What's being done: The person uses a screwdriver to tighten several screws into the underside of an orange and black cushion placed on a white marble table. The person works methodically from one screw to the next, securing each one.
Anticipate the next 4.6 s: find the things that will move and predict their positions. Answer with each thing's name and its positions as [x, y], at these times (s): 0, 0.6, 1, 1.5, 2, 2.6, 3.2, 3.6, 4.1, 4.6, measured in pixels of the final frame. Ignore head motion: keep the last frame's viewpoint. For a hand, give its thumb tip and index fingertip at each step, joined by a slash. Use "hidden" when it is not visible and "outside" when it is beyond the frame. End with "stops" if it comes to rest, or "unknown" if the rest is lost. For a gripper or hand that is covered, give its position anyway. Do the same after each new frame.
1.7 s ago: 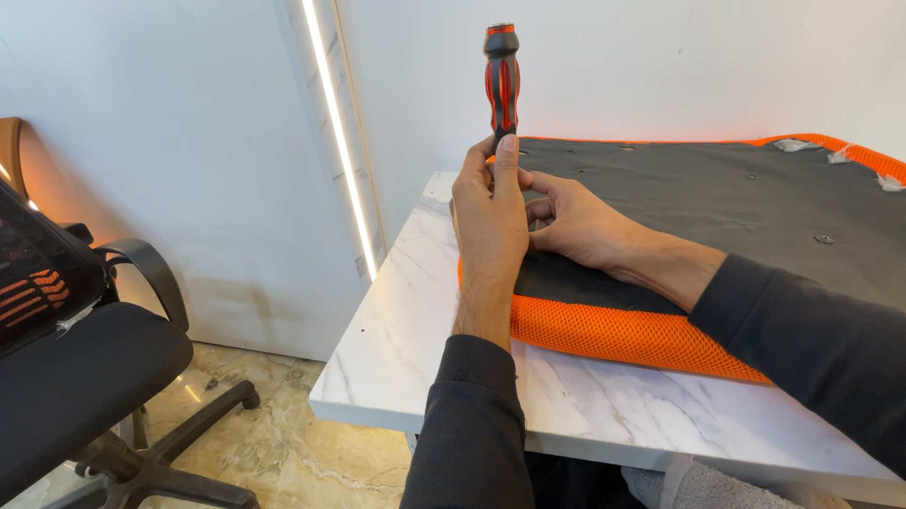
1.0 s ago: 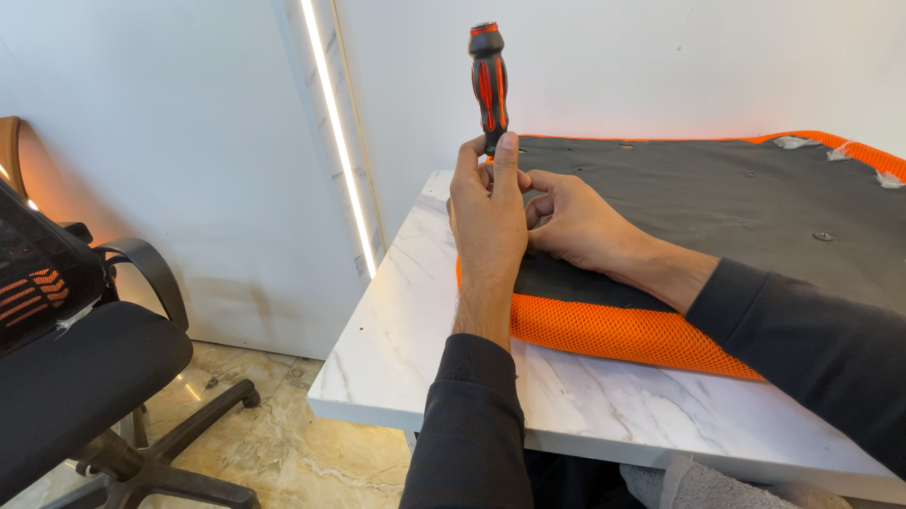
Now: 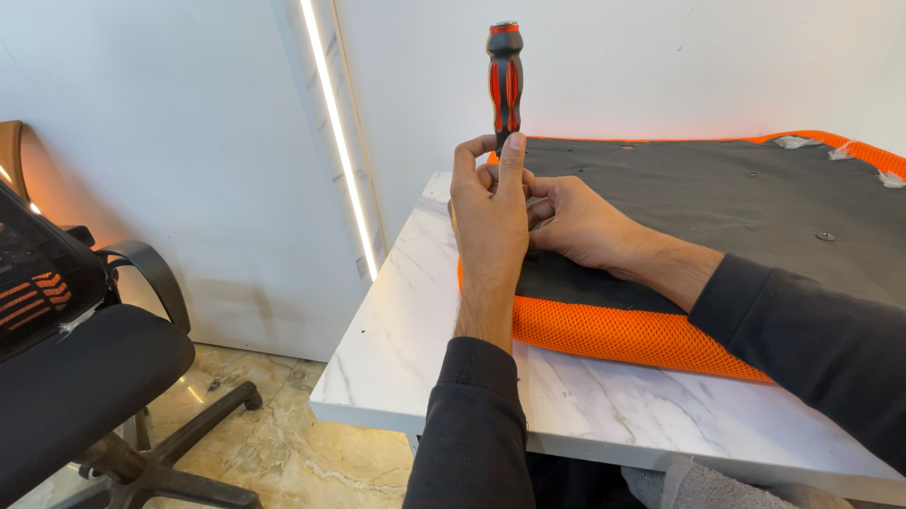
red and black screwdriver: [507, 124] [512, 126] [504, 126] [498, 127] [505, 128] [505, 128] [514, 127] [520, 131] stops
left hand: [516, 141]/[510, 150] [515, 142]/[511, 150] [502, 138]/[501, 146] [503, 143]/[497, 140] [512, 140]/[508, 140] [517, 142]/[504, 146] [524, 144]/[512, 143] [535, 147]/[519, 148] [523, 144]/[521, 147] [528, 142]/[527, 150]
right hand: [516, 241]/[493, 202] [510, 242]/[488, 203] [508, 242]/[489, 212] [513, 243]/[491, 209] [513, 247]/[494, 219] [513, 244]/[497, 217] [515, 243]/[503, 218] [514, 248]/[499, 224] [509, 245]/[496, 213] [511, 245]/[497, 198]

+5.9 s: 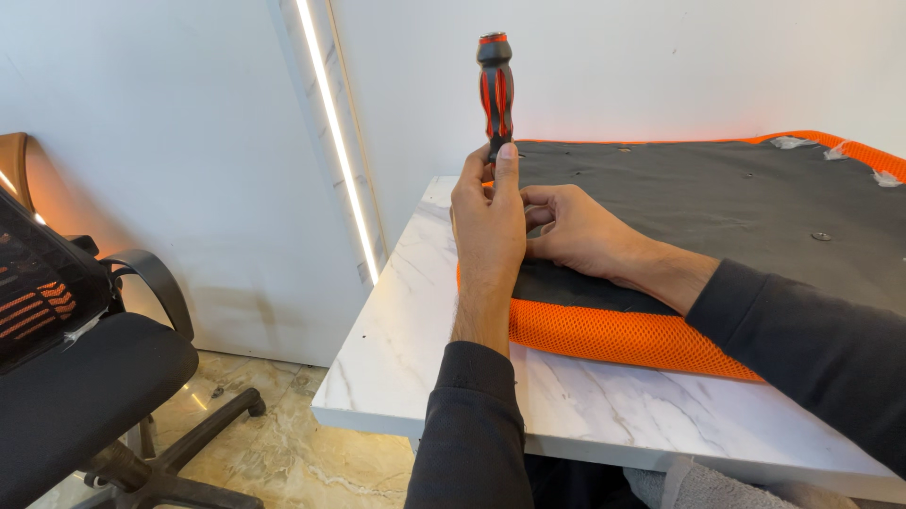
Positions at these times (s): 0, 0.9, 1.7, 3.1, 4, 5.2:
red and black screwdriver: [500, 134] [608, 84] [857, 74] [897, 107] outside [899, 118]
small dark screw: [820, 236] [820, 236] [820, 236] hidden [823, 201] hidden
left hand: [509, 147]/[502, 145] [604, 94]/[604, 95] [796, 171]/[774, 131] [829, 210]/[823, 200] [844, 199]/[870, 199] [859, 219]/[838, 203]
right hand: [516, 248]/[504, 222] [648, 77]/[621, 70] [848, 48]/[824, 63] [875, 111]/[860, 108] [901, 124]/outside [852, 163]/[900, 141]

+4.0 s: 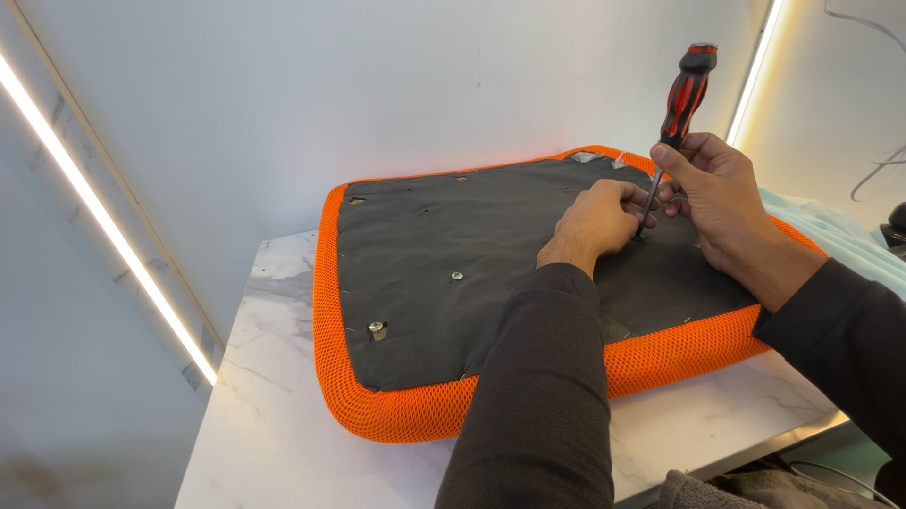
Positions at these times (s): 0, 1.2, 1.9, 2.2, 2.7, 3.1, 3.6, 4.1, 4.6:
red and black screwdriver: [671, 139] [653, 145] [652, 142] stops
left hand: [635, 213]/[651, 209] [649, 228]/[631, 216] [639, 225]/[627, 214] [648, 216]/[635, 210] [651, 214]/[631, 220] [649, 216]/[632, 214] [647, 213]/[631, 214] [649, 210]/[638, 213] [642, 220]/[639, 215]
right hand: [657, 151]/[663, 150] [634, 185]/[657, 162] [635, 187]/[646, 177] [637, 183]/[645, 178] [634, 188]/[644, 182] [635, 187]/[642, 182] [634, 188]/[640, 184] [632, 189]/[640, 182] [635, 188]/[643, 170]

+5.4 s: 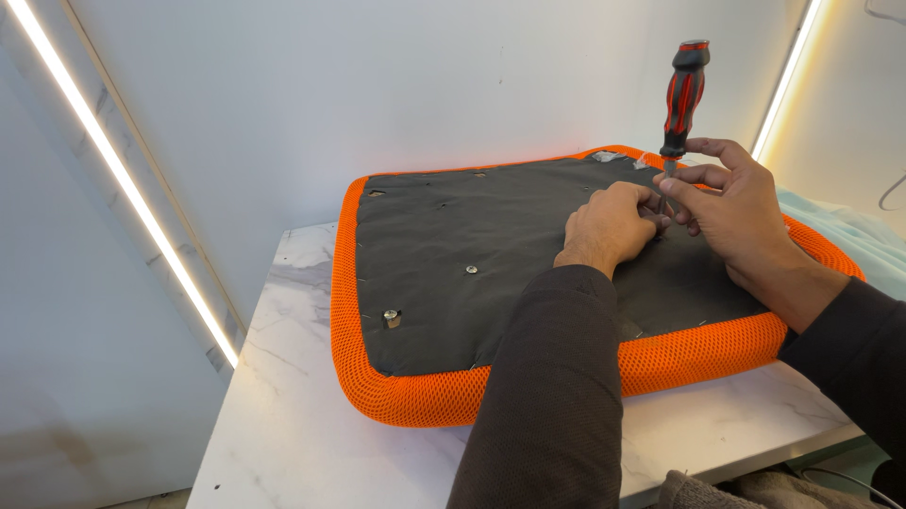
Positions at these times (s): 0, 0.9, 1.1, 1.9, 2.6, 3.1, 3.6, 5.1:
red and black screwdriver: [674, 141] [689, 142] [697, 139] [687, 138] [688, 137] [688, 137] [703, 135] [698, 133]
left hand: [669, 224]/[661, 220] [675, 217]/[660, 215] [677, 218]/[661, 216] [670, 220]/[668, 210] [670, 216]/[661, 207] [674, 219]/[664, 208] [679, 219]/[668, 213] [683, 196]/[673, 187]
right hand: [665, 183]/[683, 146] [681, 165]/[687, 150] [687, 152]/[688, 150] [686, 155]/[686, 148] [677, 158]/[691, 146] [676, 162]/[692, 143] [683, 153]/[685, 149] [690, 148]/[700, 139]

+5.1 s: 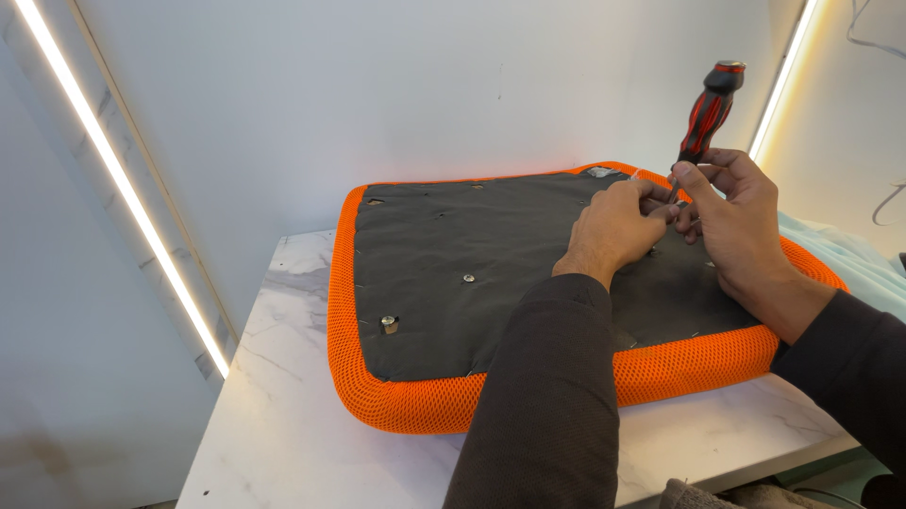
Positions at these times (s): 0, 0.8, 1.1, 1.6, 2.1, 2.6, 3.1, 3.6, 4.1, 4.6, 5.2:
left hand: [674, 213]/[665, 204] [676, 219]/[665, 208] [671, 219]/[665, 211] [673, 216]/[660, 209] [672, 218]/[660, 212] [665, 224]/[660, 213] [665, 232]/[659, 226] [665, 242]/[664, 228] [669, 239]/[661, 234] [670, 241]/[656, 233] [667, 237]/[665, 228]
right hand: [681, 168]/[691, 159] [678, 169]/[689, 167] [682, 171]/[708, 151] [688, 167]/[685, 160] [680, 170]/[680, 160] [675, 172]/[676, 163] [677, 170]/[697, 155] [684, 166]/[686, 158] [673, 175]/[677, 157] [688, 169]/[697, 155] [679, 168]/[682, 168]

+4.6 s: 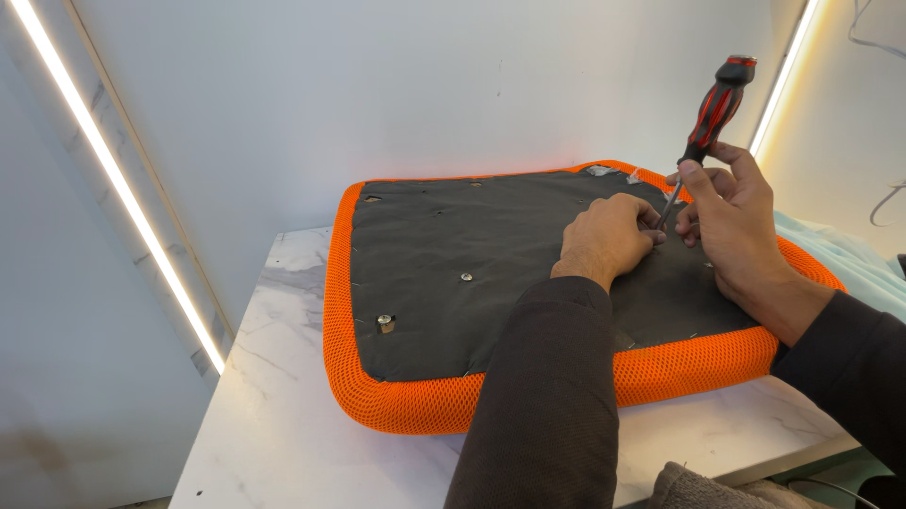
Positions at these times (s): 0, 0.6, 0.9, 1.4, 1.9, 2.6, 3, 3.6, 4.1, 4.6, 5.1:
red and black screwdriver: [694, 154] [692, 152] [696, 152] [688, 152] [681, 149] [688, 150] [712, 146] [583, 225] hidden hidden hidden
left hand: [668, 239]/[654, 232] [665, 235]/[663, 227] [667, 234]/[656, 227] [656, 232]/[656, 222] [667, 227]/[656, 222] [670, 224]/[656, 218] [657, 252]/[645, 244] [585, 184]/[550, 188] [635, 239]/[629, 215] [647, 249]/[653, 241] [653, 249]/[646, 243]
right hand: [686, 168]/[696, 153] [678, 167]/[681, 166] [684, 163]/[678, 152] [686, 164]/[682, 165] [676, 168]/[694, 153] [680, 166]/[687, 157] [705, 156]/[714, 148] [648, 202]/[648, 199] [640, 243]/[648, 231] [691, 204]/[678, 192] [679, 208]/[664, 205]

